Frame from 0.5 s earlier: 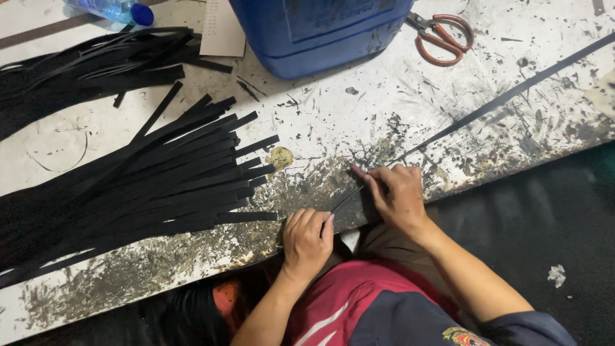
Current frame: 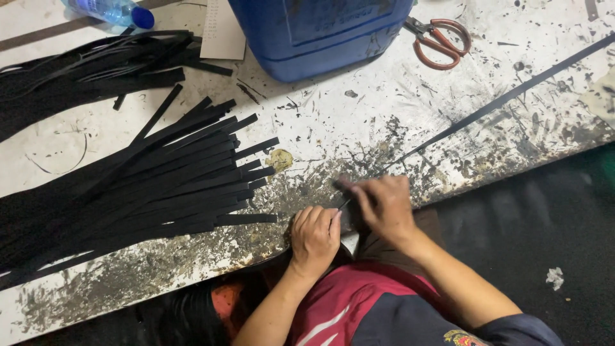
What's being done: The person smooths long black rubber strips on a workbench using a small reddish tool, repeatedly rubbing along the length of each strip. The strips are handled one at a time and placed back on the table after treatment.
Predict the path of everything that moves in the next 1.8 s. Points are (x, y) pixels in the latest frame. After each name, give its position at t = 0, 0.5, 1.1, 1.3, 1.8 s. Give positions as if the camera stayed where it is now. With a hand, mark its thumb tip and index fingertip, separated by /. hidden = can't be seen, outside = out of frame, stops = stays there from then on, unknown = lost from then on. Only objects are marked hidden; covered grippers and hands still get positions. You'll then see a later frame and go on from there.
small reddish tool: (344, 185) (357, 177) (375, 165) (334, 198) (372, 169)
long black rubber strip: (461, 124) (472, 121) stops
right hand: (355, 192)/(354, 189) (366, 182)/(366, 182) (381, 172)/(385, 169) (344, 204)/(346, 203) (378, 176)/(382, 174)

